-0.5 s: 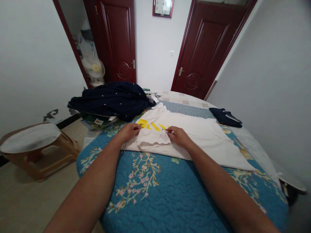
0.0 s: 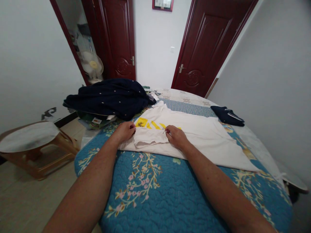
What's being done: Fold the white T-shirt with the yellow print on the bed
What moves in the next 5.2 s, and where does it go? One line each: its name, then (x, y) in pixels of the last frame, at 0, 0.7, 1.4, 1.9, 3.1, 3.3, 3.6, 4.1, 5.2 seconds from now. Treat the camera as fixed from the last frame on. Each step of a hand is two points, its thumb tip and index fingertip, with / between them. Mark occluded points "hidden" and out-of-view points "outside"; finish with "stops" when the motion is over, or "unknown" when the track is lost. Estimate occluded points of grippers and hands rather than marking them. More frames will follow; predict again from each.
left hand: (135, 129)/(135, 131) (128, 125)/(130, 126) (159, 143)/(156, 131) (145, 127)/(147, 125) (144, 131)/(147, 131) (144, 132)/(146, 127) (133, 120)/(135, 118) (130, 122)/(131, 117) (157, 138)/(154, 128)
right hand: (167, 133)/(165, 131) (169, 132)/(167, 132) (160, 140)/(157, 133) (161, 140)/(160, 132) (161, 139)/(160, 132) (161, 139)/(160, 132) (161, 139)/(160, 132) (161, 139)/(160, 132) (161, 138)/(164, 128)

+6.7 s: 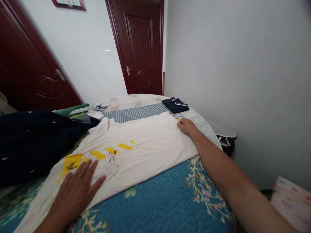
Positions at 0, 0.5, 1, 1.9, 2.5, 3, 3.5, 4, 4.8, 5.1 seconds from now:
right hand: (178, 123)/(179, 125) (183, 122)/(185, 122) (178, 120)/(178, 120) (173, 126)/(174, 121) (172, 126)/(173, 121) (172, 125)/(173, 120) (173, 125)/(174, 121) stops

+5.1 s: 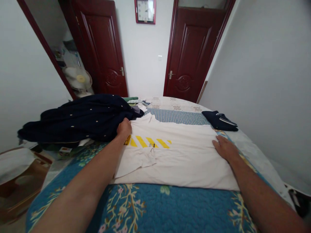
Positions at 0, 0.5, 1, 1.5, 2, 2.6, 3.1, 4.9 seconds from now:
left hand: (130, 122)/(129, 123) (130, 129)/(129, 127) (127, 128)/(126, 128) stops
right hand: (214, 141)/(216, 137) (214, 141)/(217, 137) (214, 140)/(216, 135) (195, 133)/(194, 128) (185, 125)/(185, 125) (187, 122)/(186, 122) (189, 121)/(188, 122) (205, 128)/(204, 125)

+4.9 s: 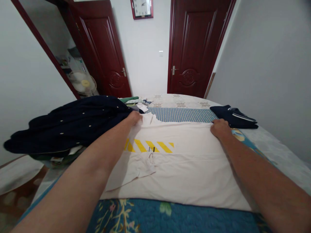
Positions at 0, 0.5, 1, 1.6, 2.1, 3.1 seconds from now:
white T-shirt with yellow print: (173, 148) (174, 148) (173, 151) (178, 164) (177, 165) (179, 156)
right hand: (215, 126)/(214, 123) (218, 123)/(219, 123) (223, 122)/(224, 123) (246, 155)/(240, 152) (254, 157)/(248, 151) (252, 160)/(246, 154)

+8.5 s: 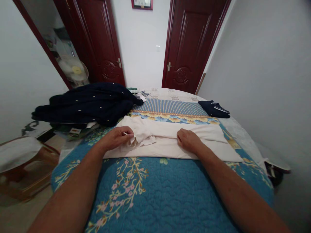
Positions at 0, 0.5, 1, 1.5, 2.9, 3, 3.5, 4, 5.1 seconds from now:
left hand: (135, 135)/(133, 138) (143, 145)/(145, 137) (136, 127)/(133, 133) (138, 129)/(140, 131) (123, 134)/(122, 136) (124, 133)/(122, 136) (122, 135)/(125, 132) (121, 129)/(123, 126) (122, 120)/(123, 118)
right hand: (179, 138)/(179, 138) (179, 139)/(179, 139) (178, 139)/(179, 140) (147, 141)/(145, 136) (148, 150)/(149, 151) (148, 148)/(149, 149) (147, 148)/(148, 148) (147, 146)/(148, 148) (157, 138)/(158, 139)

